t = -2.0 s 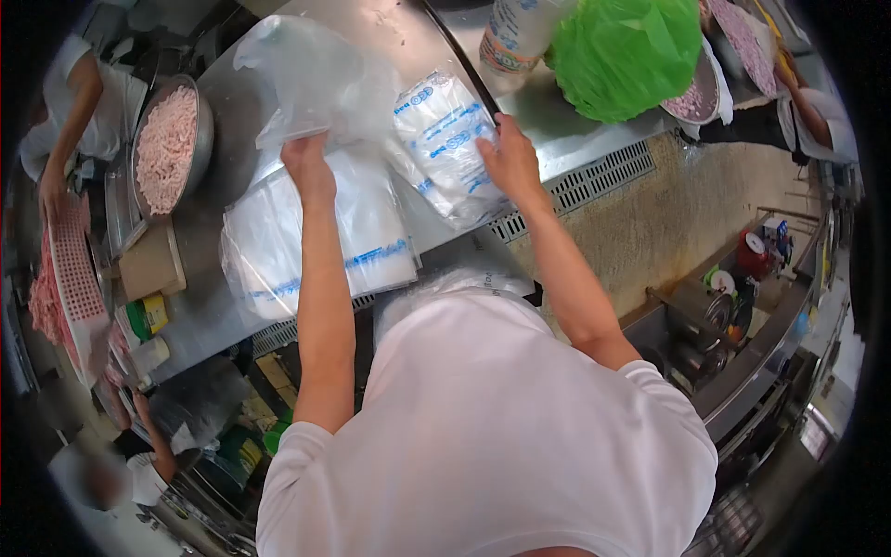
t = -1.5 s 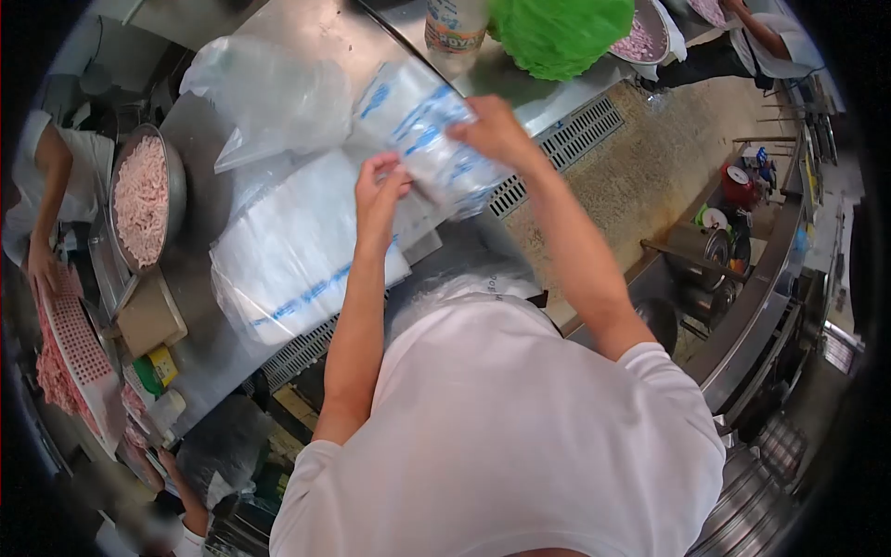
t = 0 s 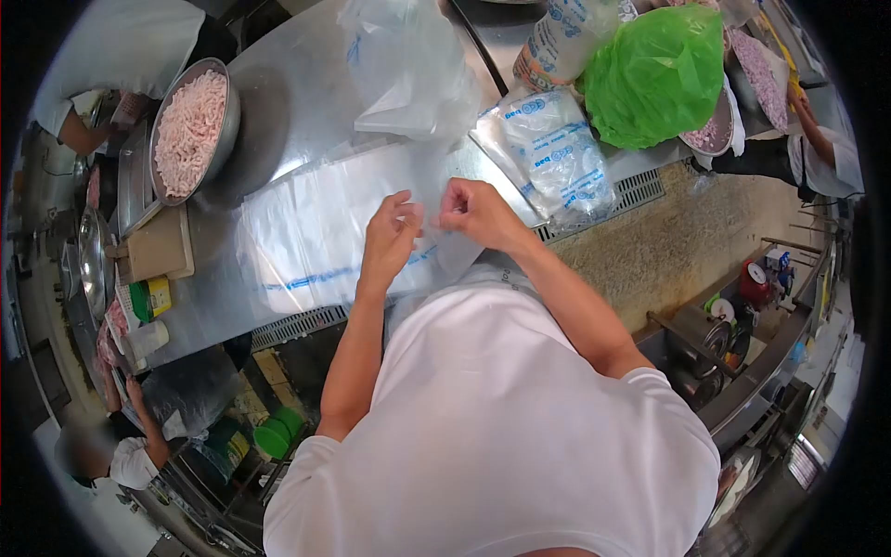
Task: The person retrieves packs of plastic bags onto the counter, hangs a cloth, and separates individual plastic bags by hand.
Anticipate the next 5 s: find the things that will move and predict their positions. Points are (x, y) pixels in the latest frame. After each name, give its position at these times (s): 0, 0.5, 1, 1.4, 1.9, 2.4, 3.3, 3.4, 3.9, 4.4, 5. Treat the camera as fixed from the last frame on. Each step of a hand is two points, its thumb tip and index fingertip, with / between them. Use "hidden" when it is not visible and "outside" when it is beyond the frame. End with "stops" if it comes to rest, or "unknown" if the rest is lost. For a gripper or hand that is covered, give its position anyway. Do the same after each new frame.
clear plastic bag: (439, 209) (446, 103) (411, 82) (399, 72) (403, 73) (403, 73) hidden hidden hidden hidden hidden
clear plastic bag: hidden hidden hidden hidden (394, 210) (403, 214) (407, 74) (405, 74) (413, 73) stops
clear plastic bag: hidden hidden hidden hidden hidden hidden hidden hidden (370, 186) (397, 189) (397, 42)
left hand: (420, 209)/(417, 209) (339, 129)/(342, 123) (382, 116)/(368, 95) (389, 130)/(375, 119) (388, 207)/(384, 213) (373, 204)/(394, 193) (407, 136)/(408, 127) (411, 137)/(412, 131) (410, 201)/(423, 191) (420, 208)/(426, 205) (317, 51)/(299, 37)
right hand: (438, 221)/(453, 217) (635, 122)/(648, 108) (481, 127)/(476, 116) (486, 110)/(476, 99) (427, 208)/(427, 200) (440, 212)/(460, 208) (475, 112)/(468, 105) (478, 107)/(470, 97) (442, 196)/(448, 197) (439, 223)/(454, 225) (562, 112)/(588, 88)

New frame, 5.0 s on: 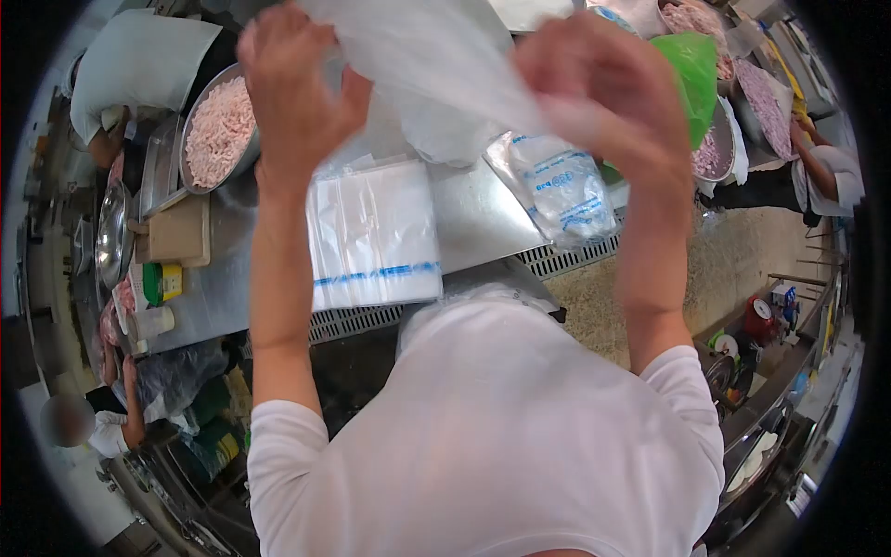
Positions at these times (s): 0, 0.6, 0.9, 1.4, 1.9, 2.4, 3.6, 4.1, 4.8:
clear plastic bag: (425, 56) (444, 87) (444, 87) (444, 87) (444, 87) hidden hidden hidden hidden
clear plastic bag: hidden hidden (406, 223) (398, 205) (342, 45) (433, 89) (431, 92) (431, 92) hidden
clear plastic bag: hidden hidden hidden hidden hidden hidden (398, 173) (341, 34) (448, 90)
left hand: (360, 59)/(347, 46) (405, 164)/(393, 168) (399, 217)/(396, 225) (398, 220)/(408, 221) (346, 42)/(340, 8) (410, 136)/(405, 125) (379, 204)/(400, 204) (341, 71)/(344, 43) (410, 149)/(400, 141)
right hand: (542, 108)/(564, 91) (520, 123)/(515, 114) (465, 208)/(463, 204) (426, 229)/(450, 224) (504, 76)/(522, 57) (490, 124)/(482, 116) (458, 194)/(479, 195) (474, 100)/(490, 76) (491, 139)/(486, 131)

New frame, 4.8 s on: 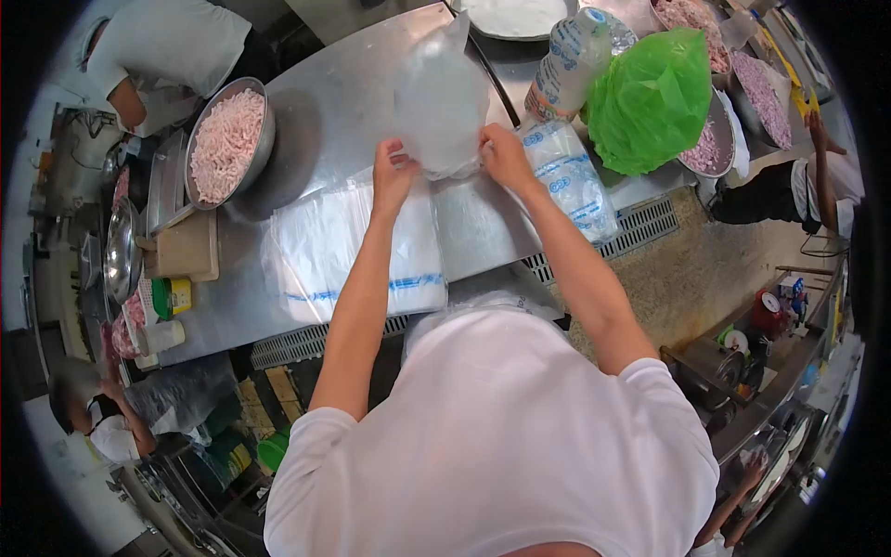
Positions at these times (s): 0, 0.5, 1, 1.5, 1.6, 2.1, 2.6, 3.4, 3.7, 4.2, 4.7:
clear plastic bag: hidden (412, 233) (426, 219) (447, 211) (475, 188) (375, 58) (402, 112) (408, 108) (408, 108) hidden hidden
clear plastic bag: hidden hidden hidden hidden hidden hidden hidden (421, 240) (416, 237) (386, 101) (414, 110)
left hand: (411, 160)/(400, 152) (410, 229)/(409, 233) (402, 216)/(413, 223) (403, 206)/(423, 200) (370, 206)/(396, 194) (386, 103)/(377, 76) (419, 154)/(411, 135) (411, 232)/(407, 237) (415, 232)/(420, 234) (306, 93)/(303, 79) (401, 146)/(389, 124)
right hand: (490, 147)/(484, 139) (438, 231)/(441, 226) (441, 242)/(460, 234) (489, 204)/(515, 207) (541, 146)/(560, 156) (480, 118)/(476, 108) (485, 142)/(481, 134) (441, 240)/(443, 235) (433, 252)/(449, 248) (524, 164)/(555, 135) (482, 147)/(476, 136)

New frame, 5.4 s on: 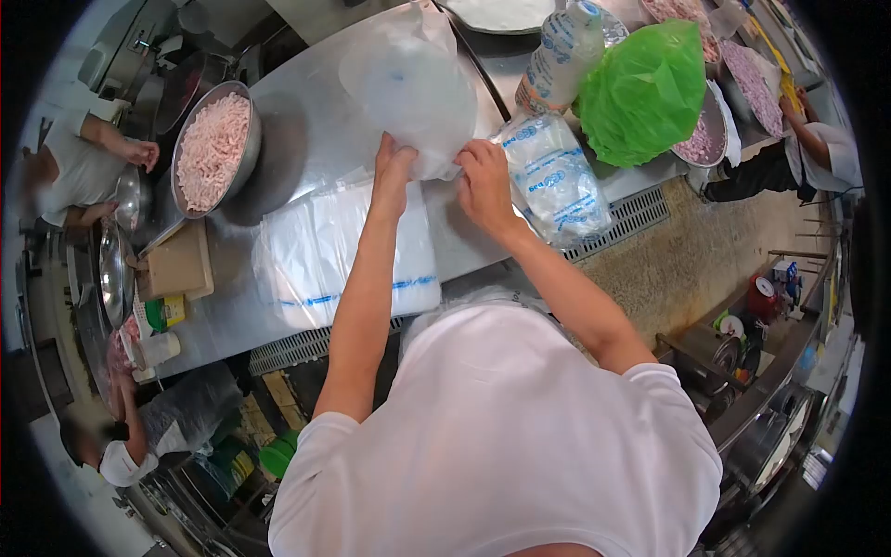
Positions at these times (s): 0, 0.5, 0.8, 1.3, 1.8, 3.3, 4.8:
clear plastic bag: (411, 95) (428, 106) (428, 106) (428, 106) (428, 106) hidden hidden
clear plastic bag: hidden hidden (400, 234) (423, 248) (481, 227) (470, 186) (470, 186)
left hand: (417, 153)/(406, 125) (391, 166)/(389, 165) (403, 236)/(399, 241) (425, 233)/(420, 234) (390, 223)/(417, 228) (407, 215)/(407, 221) (381, 97)/(378, 75)
right hand: (468, 173)/(460, 160) (505, 140)/(500, 124) (474, 217)/(470, 210) (441, 249)/(452, 249) (540, 181)/(550, 189) (561, 191)/(561, 182) (530, 230)/(548, 221)

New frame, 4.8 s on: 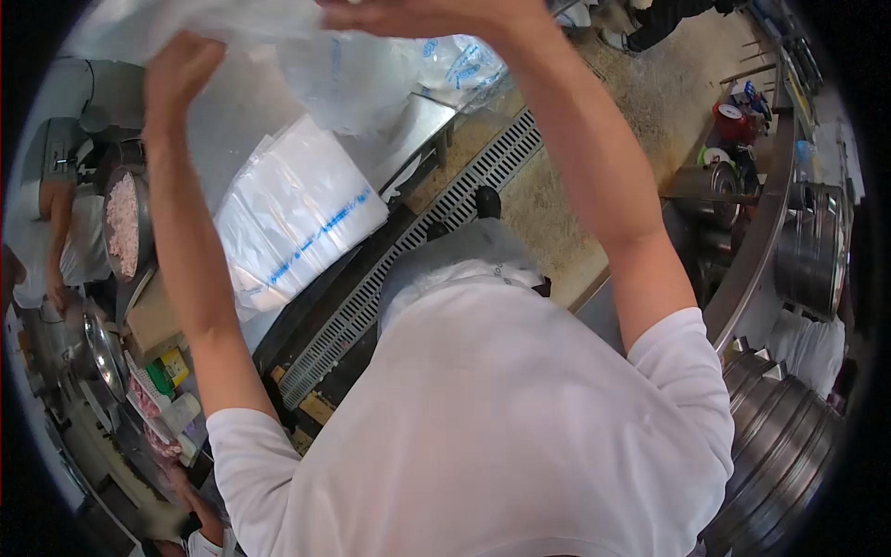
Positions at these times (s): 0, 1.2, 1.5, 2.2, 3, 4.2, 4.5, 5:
clear plastic bag: (223, 21) (328, 70) (328, 70) (328, 70) hidden hidden hidden hidden
clear plastic bag: hidden (333, 182) (346, 199) (184, 31) (350, 46) (313, 23) (319, 21) (312, 11)
left hand: (218, 38)/(213, 28) (324, 191)/(325, 196) (353, 195)/(356, 194) (214, 44)/(206, 27) (314, 117)/(307, 102) (323, 105)/(324, 86) (321, 107)/(322, 90) (315, 108)/(316, 89)
right hand: (337, 22)/(349, 6) (383, 184)/(381, 174) (367, 201)/(378, 198) outside (401, 110)/(395, 101) (383, 67)/(386, 54) (396, 50)/(392, 49) (380, 26)/(377, 21)

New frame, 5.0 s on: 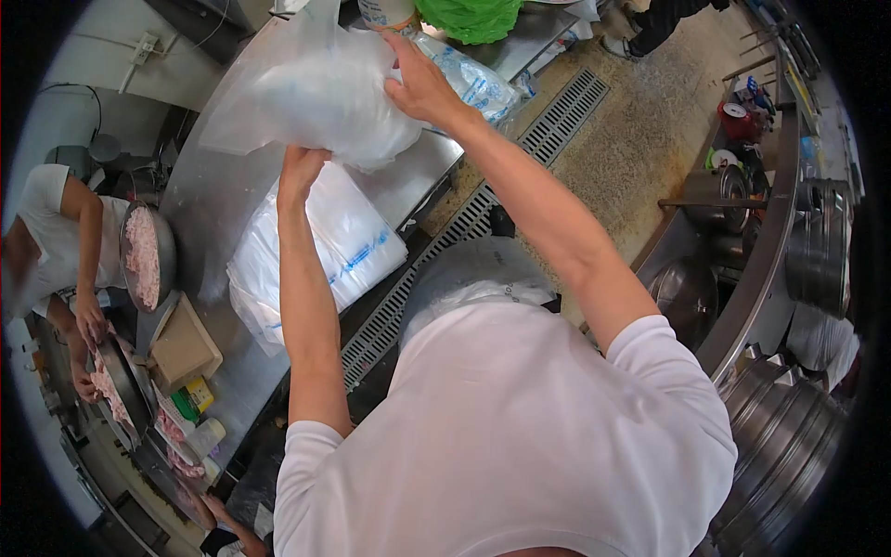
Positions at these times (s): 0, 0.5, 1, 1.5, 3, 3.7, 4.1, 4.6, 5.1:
clear plastic bag: (320, 95) (367, 94) (352, 108) (351, 138) (351, 138) hidden hidden hidden hidden
clear plastic bag: hidden hidden hidden hidden (215, 108) (350, 105) (348, 118) stops
clear plastic bag: hidden hidden hidden hidden hidden hidden hidden (344, 229) (361, 204)
left hand: (328, 152)/(328, 132) (335, 147)/(336, 127) (336, 146)/(338, 131) (334, 195)/(329, 197) (233, 80)/(224, 58) (344, 152)/(334, 134) (330, 185)/(324, 187) (342, 230)/(340, 231) (307, 254)/(325, 253)
right hand: (387, 70)/(383, 64) (411, 84)/(404, 97) (420, 98)/(416, 81) (459, 107)/(452, 111) (342, 54)/(369, 33) (420, 150)/(415, 147) (445, 127)/(441, 127) (361, 232)/(366, 225) (445, 119)/(458, 131)

